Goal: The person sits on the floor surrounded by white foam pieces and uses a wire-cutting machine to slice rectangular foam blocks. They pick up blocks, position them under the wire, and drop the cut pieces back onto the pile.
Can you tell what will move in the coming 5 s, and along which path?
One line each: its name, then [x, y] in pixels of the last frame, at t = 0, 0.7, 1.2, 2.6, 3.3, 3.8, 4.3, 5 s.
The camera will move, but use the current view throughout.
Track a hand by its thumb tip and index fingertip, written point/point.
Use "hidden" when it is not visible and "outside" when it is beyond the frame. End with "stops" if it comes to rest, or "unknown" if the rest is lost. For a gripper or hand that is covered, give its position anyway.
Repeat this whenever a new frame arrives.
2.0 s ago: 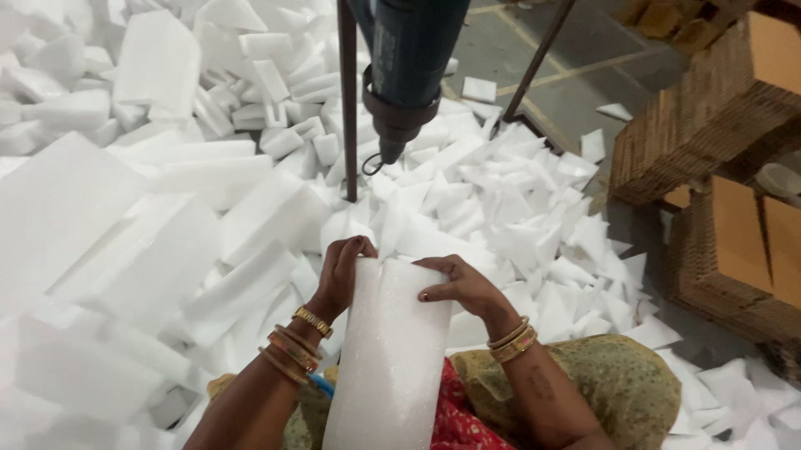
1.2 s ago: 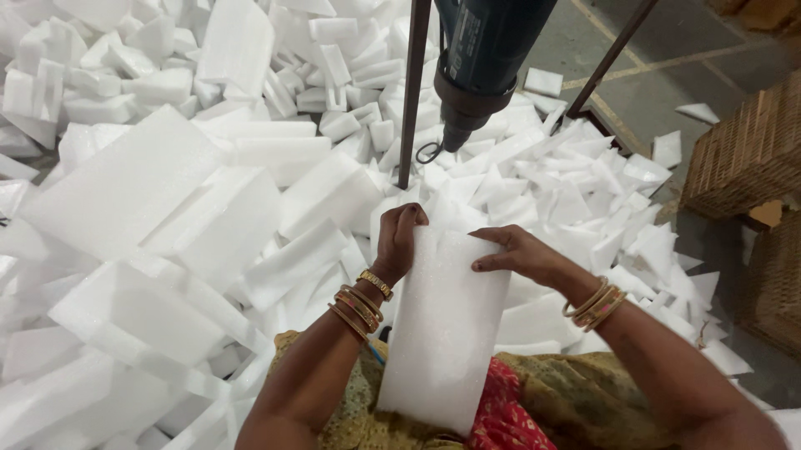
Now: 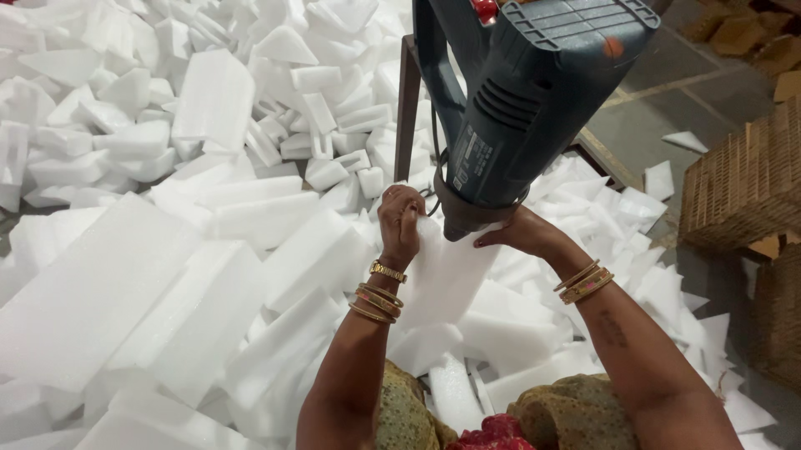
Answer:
folded white foam channel: [444, 275] [445, 351] [452, 401] [472, 362] [524, 342] [516, 333] [478, 364] [494, 382]
left hand: [413, 208]/[416, 213] [412, 264]/[421, 281] [423, 284]/[432, 311] [421, 298]/[420, 286] [443, 317]/[436, 282] [451, 339]/[447, 312] [447, 346]/[440, 315] [478, 366]/[452, 320]
right hand: [477, 246]/[470, 216] [469, 316]/[455, 288] [472, 346]/[462, 325] [513, 332]/[510, 306] [586, 370]/[613, 283] [581, 342]/[591, 305] [563, 293]/[540, 289] [543, 307]/[543, 307]

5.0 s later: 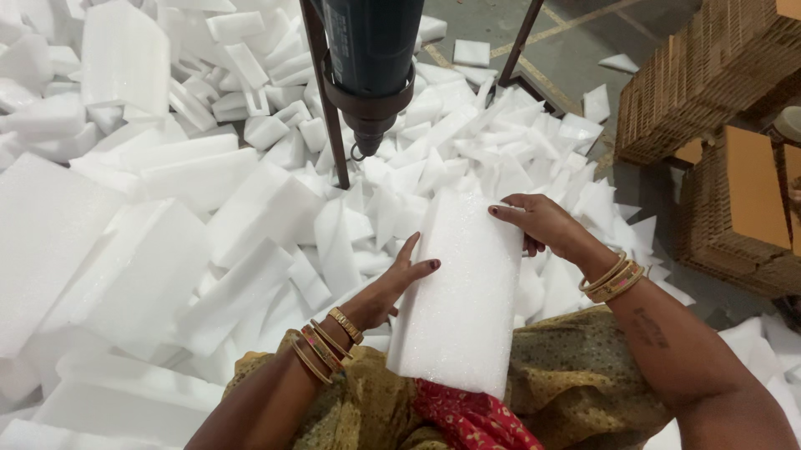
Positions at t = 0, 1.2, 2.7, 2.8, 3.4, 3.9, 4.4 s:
folded white foam channel: [461, 294] [225, 210] [124, 385] stops
thin white foam strip: hidden [352, 303] [352, 303] [352, 303] [336, 275] [358, 275] [357, 286]
left hand: [436, 265]/[414, 239] [162, 229]/[143, 220] outside outside [128, 423]/[109, 424] [40, 421]/[41, 433] [126, 395]/[37, 402]
right hand: [494, 210]/[497, 216] [459, 239]/[462, 222] [390, 308]/[384, 259] [393, 303]/[394, 252] [397, 259]/[403, 236] [422, 249]/[425, 236] [395, 223]/[395, 205]

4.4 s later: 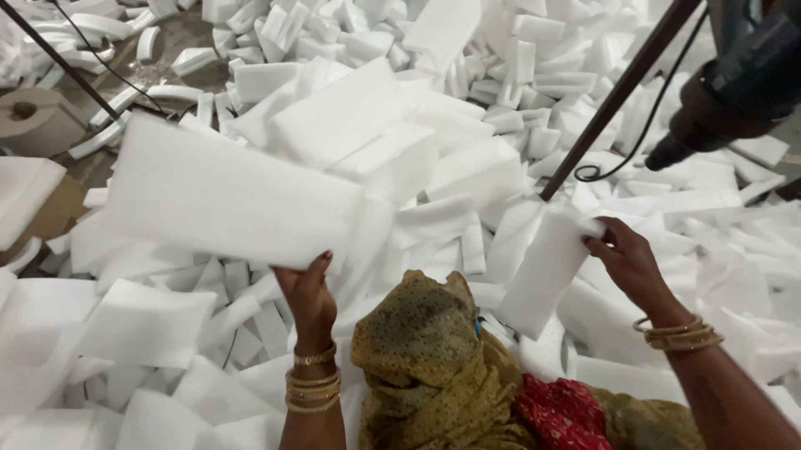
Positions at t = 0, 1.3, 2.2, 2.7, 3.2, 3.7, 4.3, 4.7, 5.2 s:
large white foam piece: [235, 200] [377, 74] stops
thin white foam strip: [548, 273] hidden [650, 279] outside [744, 372] [759, 370] outside [745, 422] [774, 391]
long white foam slab: hidden [352, 307] [466, 218] [563, 290] [609, 367] [620, 373] [616, 383] [595, 364] [603, 360]
left hand: [329, 258]/[287, 229] [367, 333]/[344, 317] [429, 234]/[410, 208] [534, 251]/[556, 227] [608, 291]/[617, 281] [633, 327]/[626, 276] [613, 306]/[594, 266] [606, 300]/[582, 262] [598, 280]/[575, 241]

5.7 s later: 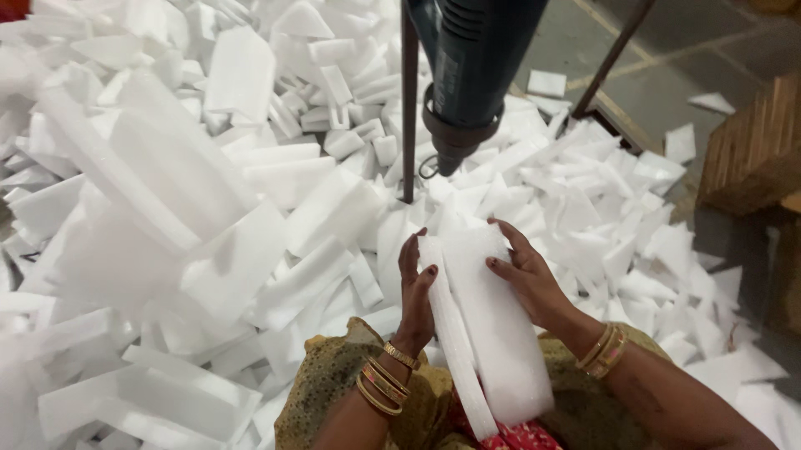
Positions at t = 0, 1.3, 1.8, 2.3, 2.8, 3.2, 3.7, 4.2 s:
thin white foam strip: [498, 323] [488, 317] [484, 297] [472, 225] [496, 279] [492, 314] [503, 321] [457, 308]
long white foam slab: [454, 337] [449, 328] [452, 306] [436, 223] [457, 286] [461, 326] [489, 329] [452, 339]
left hand: [435, 270]/[419, 232] [429, 260]/[417, 228] [417, 233]/[427, 212] [397, 161]/[429, 148] [418, 206]/[443, 195] [418, 243]/[416, 225] [456, 256]/[445, 237] [366, 295]/[371, 290]
right hand: [488, 262]/[490, 222] [476, 266]/[475, 224] [469, 241]/[464, 207] [457, 168]/[451, 153] [477, 218]/[476, 185] [474, 253]/[474, 208] [486, 268]/[492, 206] [561, 264]/[549, 233]

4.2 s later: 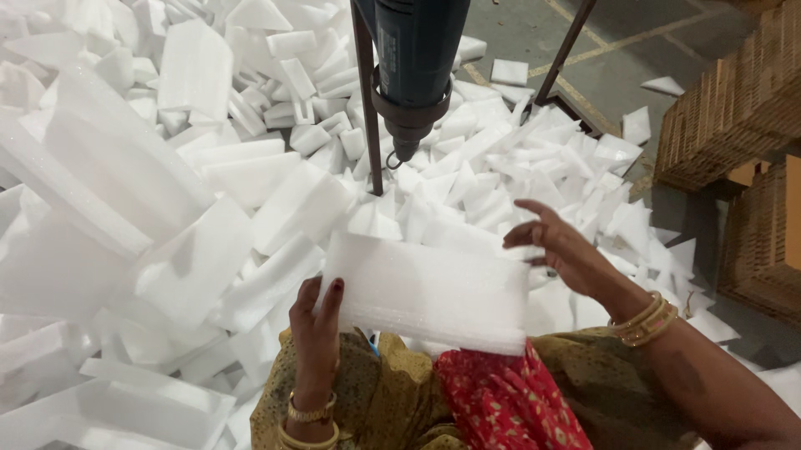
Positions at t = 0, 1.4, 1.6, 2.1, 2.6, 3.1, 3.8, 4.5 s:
thin white foam strip: [428, 288] [455, 267] [467, 277] [466, 293] [471, 295] [465, 341] [472, 304] [431, 195]
long white foam slab: [425, 319] [457, 293] [473, 291] [466, 299] [469, 300] [456, 344] [448, 315] [409, 200]
left hand: [337, 282]/[342, 278] [362, 310]/[364, 298] [401, 346]/[393, 323] [451, 388]/[445, 368] [422, 404]/[439, 326] [426, 292]/[411, 256] [421, 270]/[383, 232] [375, 153]/[367, 137]
right hand: [523, 235]/[513, 209] [558, 319]/[551, 269] [573, 284]/[544, 241] [535, 239]/[516, 173] [524, 224]/[491, 209] [469, 253]/[436, 235] [443, 215]/[426, 228] [415, 125]/[392, 141]

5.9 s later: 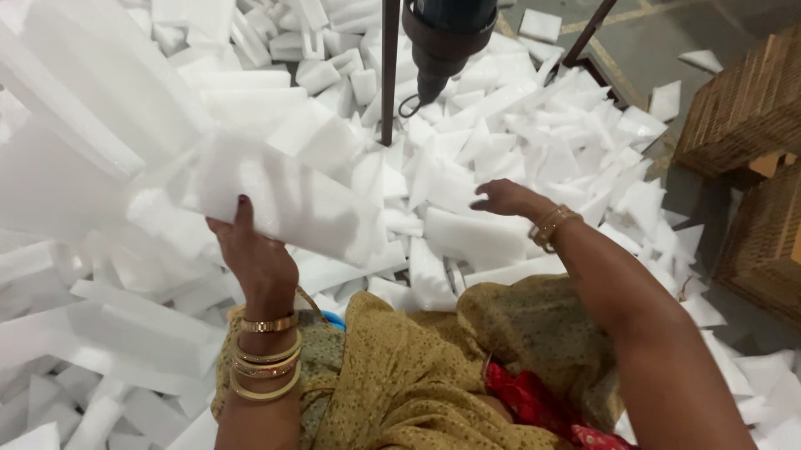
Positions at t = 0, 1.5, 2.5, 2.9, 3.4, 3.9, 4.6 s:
thin white foam strip: [285, 200] [191, 245] [275, 212] [213, 243] [79, 294] [109, 267] [343, 158]
long white foam slab: [282, 194] [183, 239] [269, 212] [200, 237] [50, 289] [82, 258] [331, 124]
short white foam block: hidden hidden outside outside outside outside [90, 413]
left hand: [249, 202]/[219, 181] [126, 272]/[89, 255] [210, 253]/[190, 221] [184, 332]/[166, 327] outside outside [121, 416]/[52, 406]
right hand: [473, 207]/[479, 196] [393, 266]/[398, 253] [374, 203]/[340, 205] [292, 210]/[278, 201] [192, 248]/[195, 259] [207, 226]/[196, 223] [482, 204]/[533, 134]

